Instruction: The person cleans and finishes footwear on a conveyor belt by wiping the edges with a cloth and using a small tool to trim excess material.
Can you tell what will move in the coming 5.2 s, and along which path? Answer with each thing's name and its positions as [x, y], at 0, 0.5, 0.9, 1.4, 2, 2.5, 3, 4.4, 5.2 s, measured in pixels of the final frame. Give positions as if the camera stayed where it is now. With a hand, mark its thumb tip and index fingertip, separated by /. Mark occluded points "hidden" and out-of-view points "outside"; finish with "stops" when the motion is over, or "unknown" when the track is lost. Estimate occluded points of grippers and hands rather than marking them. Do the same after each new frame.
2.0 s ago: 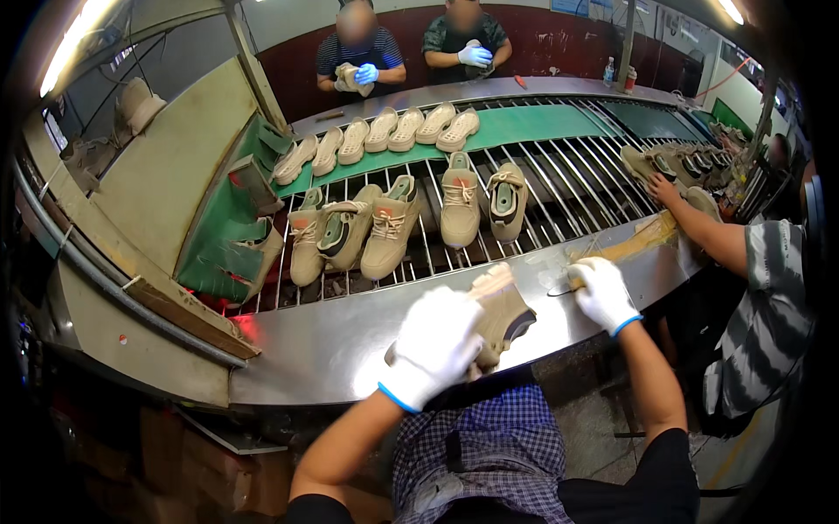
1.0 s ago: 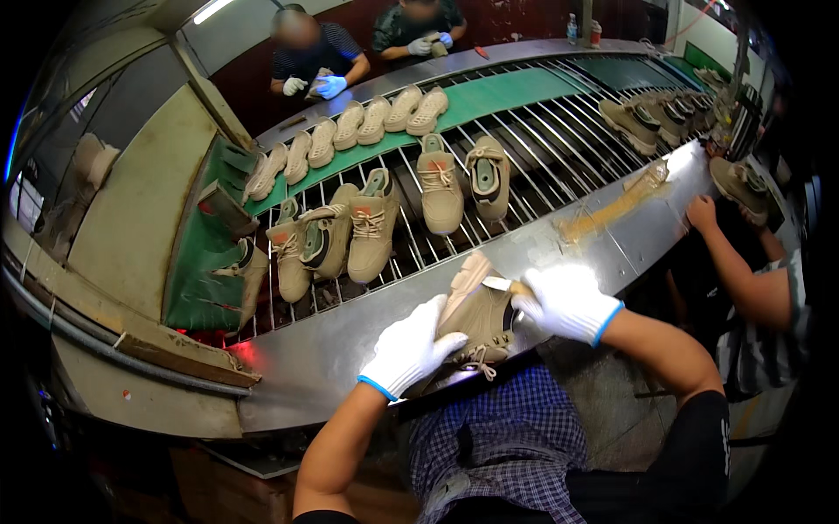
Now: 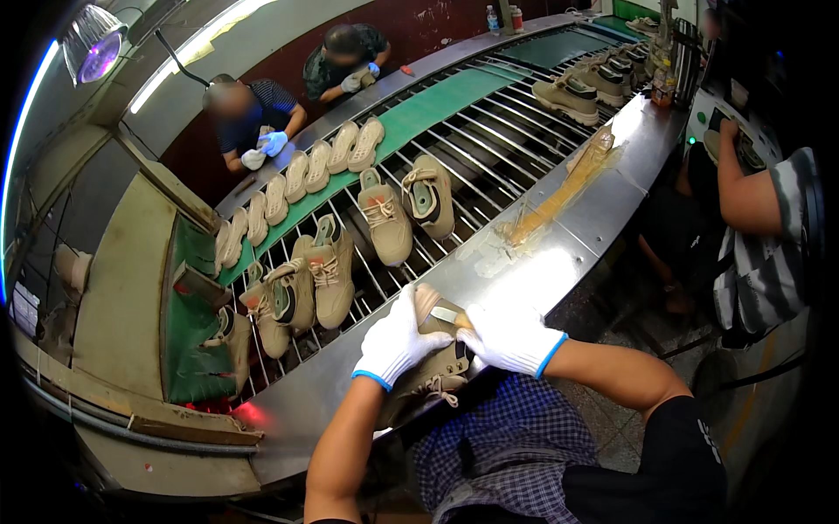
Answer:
tan lace-up shoe with beige sole: [430, 356] [431, 359] [433, 356] [434, 370] [415, 376] [401, 428] [406, 453] [418, 356] [428, 335]
wooden-handled knife: [458, 318] [472, 318] [481, 306] [444, 310] [468, 294] [493, 272] stops
left hand: [449, 339]/[409, 285] [449, 344]/[412, 288] [442, 341]/[408, 288] [441, 376]/[422, 313] [385, 392]/[357, 362] [321, 377]/[331, 375] [362, 375]/[374, 379] [408, 432]/[349, 397] [456, 390]/[443, 352]
right hand: [462, 332]/[483, 322] [472, 336]/[491, 324] [484, 324]/[488, 312] [440, 331]/[431, 312] [465, 314]/[466, 283] [435, 398]/[442, 390] [425, 440]/[442, 432] [426, 364]/[412, 372] [461, 329]/[484, 316]

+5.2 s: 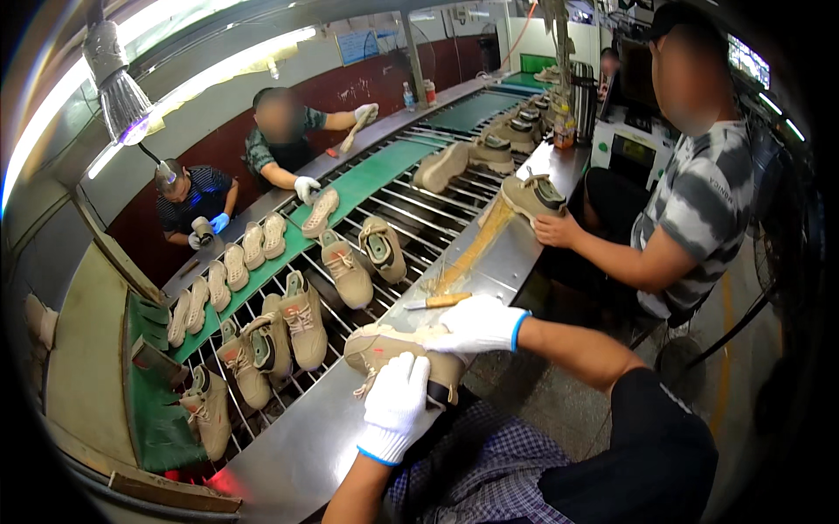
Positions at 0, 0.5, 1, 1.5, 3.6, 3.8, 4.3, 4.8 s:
tan lace-up shoe with beige sole: [404, 360] [343, 368] [318, 388] [383, 303] [443, 208] stops
beige rubber sole: [274, 236] [274, 236] [274, 236] [274, 236] [274, 236] [235, 247] [197, 275] [155, 338]
beige rubber sole: [236, 266] [236, 266] [236, 266] [236, 266] [236, 266] [236, 266] [204, 284] [173, 352]
left hand: [440, 397]/[424, 361] [321, 377]/[297, 368] [279, 398]/[269, 392] [321, 411]/[307, 397] [286, 409]/[273, 400] [295, 411]/[283, 403] [292, 411]/[281, 403] [277, 403]/[273, 389]
right hand: [434, 344]/[448, 335] [303, 337]/[298, 300] [377, 423]/[372, 367] [410, 348]/[397, 329] [284, 261]/[268, 246] [288, 256]/[273, 247] [253, 283]/[248, 274] [262, 363]/[258, 348]

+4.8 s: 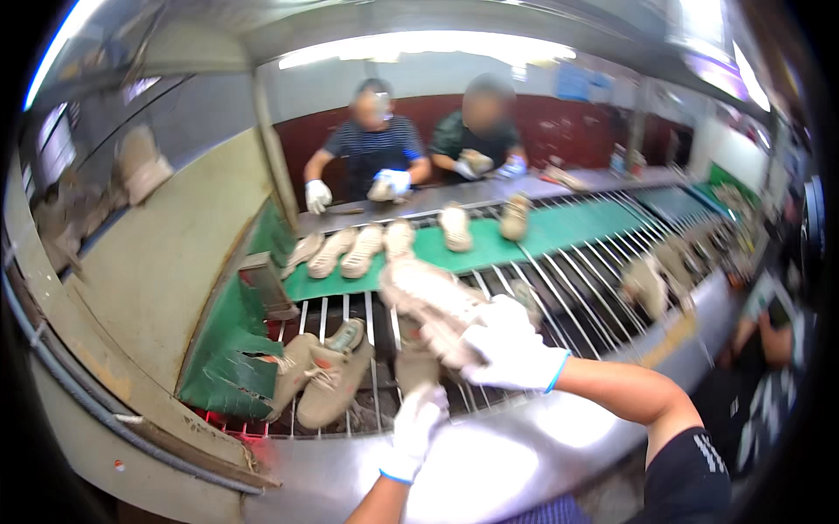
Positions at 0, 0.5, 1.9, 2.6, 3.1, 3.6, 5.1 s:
tan lace-up shoe upper on a last: [510, 339] [510, 339] [517, 303] [538, 296] [581, 276] [650, 472] outside
beige rubber sole: [435, 291] [495, 465] [490, 461] [487, 460] [478, 455] [487, 487] [546, 506]
beige rubber sole: [426, 318] [408, 487] [307, 499] stops
left hand: [435, 410]/[428, 389] [398, 506]/[402, 484] [542, 496]/[541, 472] [514, 505]/[504, 482] [538, 479]/[528, 454] outside/[578, 484] [526, 519]/[540, 492]
right hand: [468, 365]/[480, 348] [508, 512]/[508, 510] [565, 307]/[562, 306] [493, 315]/[482, 290] [594, 263]/[600, 238] [668, 437]/[622, 422] [577, 520]/outside

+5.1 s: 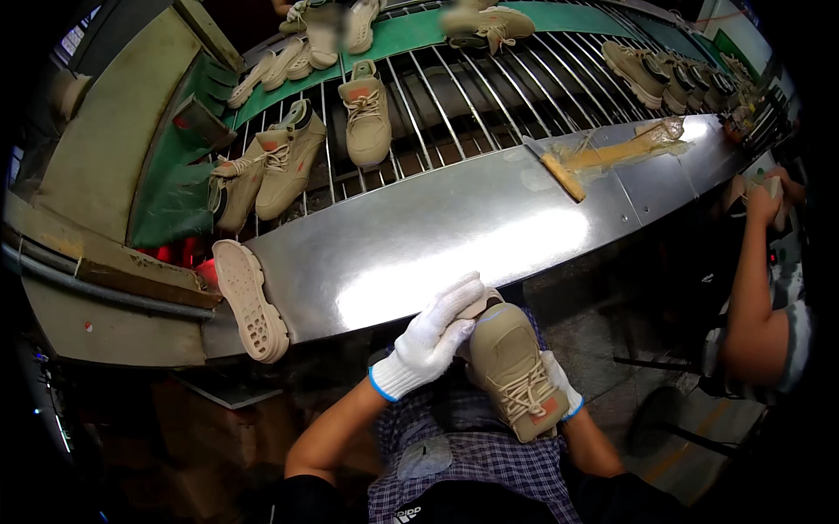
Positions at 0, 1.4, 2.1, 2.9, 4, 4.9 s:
tan lace-up shoe upper on a last: [514, 369] [504, 369] [430, 350] [425, 406] [410, 403] [481, 371]
beige rubber sole: [477, 308] [490, 306] [447, 271] [441, 350] [413, 349] [449, 321]
left hand: [462, 325]/[477, 289] [458, 314]/[476, 292] [404, 279]/[383, 241] [369, 319]/[369, 304] [326, 310]/[353, 315] [441, 343]/[432, 313]
right hand: [539, 346]/[502, 354] [527, 352]/[496, 346] [461, 335]/[455, 316] [398, 323]/[389, 306] [451, 381]/[426, 349] [491, 313]/[490, 244]

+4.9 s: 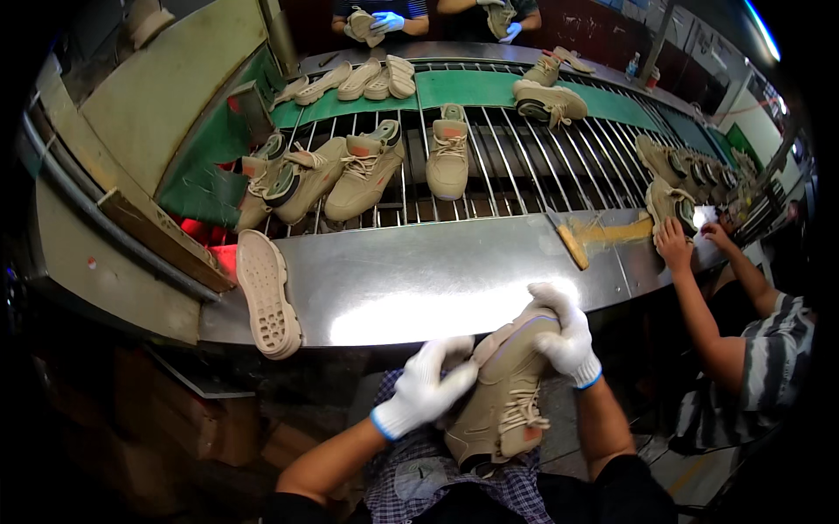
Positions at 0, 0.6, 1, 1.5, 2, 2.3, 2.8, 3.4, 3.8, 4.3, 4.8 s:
tan lace-up shoe upper on a last: [505, 393] [477, 415] [480, 414] [478, 410] [474, 416] [475, 415] [457, 379] [471, 367] [472, 356] [469, 367] [453, 381]
beige rubber sole: [496, 343] [469, 349] [471, 350] [468, 363] [471, 370] [471, 366] [483, 349] [469, 445] [483, 408] [481, 404] [495, 407]
left hand: [470, 366]/[464, 341] [452, 354]/[440, 329] [486, 339]/[483, 329] [449, 394]/[465, 347] [460, 382]/[484, 341] [445, 404]/[472, 365] [374, 324]/[408, 303] [457, 459]/[461, 414] [473, 425]/[461, 389] [473, 427]/[451, 393] [437, 413]/[446, 311]
right hand: [529, 341]/[529, 288] [500, 357]/[492, 298] [502, 381]/[490, 322] [508, 366]/[495, 331] [513, 369]/[502, 332] [503, 367]/[509, 303] [576, 386]/[561, 334] [469, 467]/[485, 417] [475, 430]/[498, 380] [478, 432]/[489, 369] [469, 407]/[445, 349]

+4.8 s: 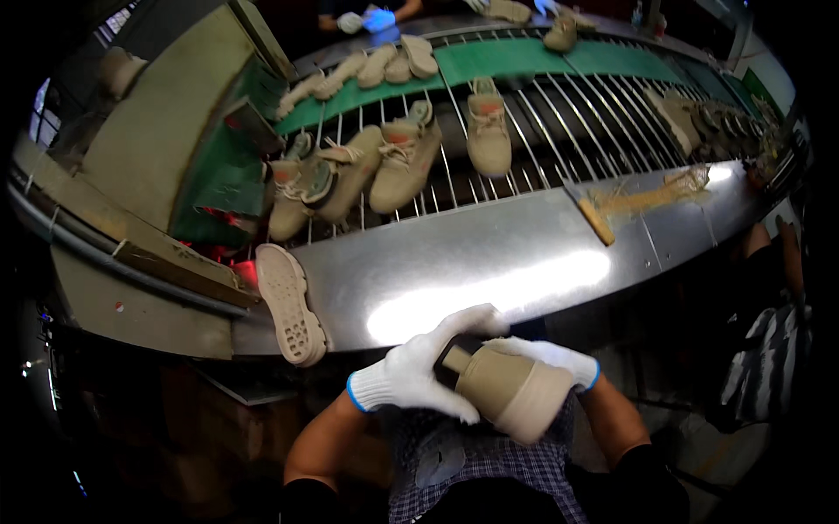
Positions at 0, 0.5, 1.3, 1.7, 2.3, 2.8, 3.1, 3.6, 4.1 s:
wooden-handled knife: [591, 216] [591, 216] [468, 274] [422, 300] [568, 234] [568, 234] [568, 234] [568, 234] [550, 234]
tan lace-up shoe upper on a last: [492, 377] [408, 280] [437, 307] [432, 316] [422, 298] [471, 237] [530, 295] [456, 291] [446, 293]
beige rubber sole: [535, 401] [422, 244] [444, 262] [450, 267] [412, 264] [474, 180] [536, 254] [448, 249] [436, 251]
left hand: [475, 413]/[477, 307] [364, 255]/[345, 253] [443, 312]/[413, 259] [442, 308]/[423, 261] [399, 329]/[357, 304] [501, 280]/[440, 228] [591, 319]/[607, 294] [422, 327]/[409, 258] [445, 306]/[423, 257]
right hand: [510, 401]/[482, 341] [570, 272]/[573, 251] [498, 290]/[497, 267] [448, 312]/[455, 302] [486, 286]/[489, 228] [509, 201]/[502, 168] [589, 247]/[588, 213] [516, 240]/[513, 218] [572, 242]/[569, 235]

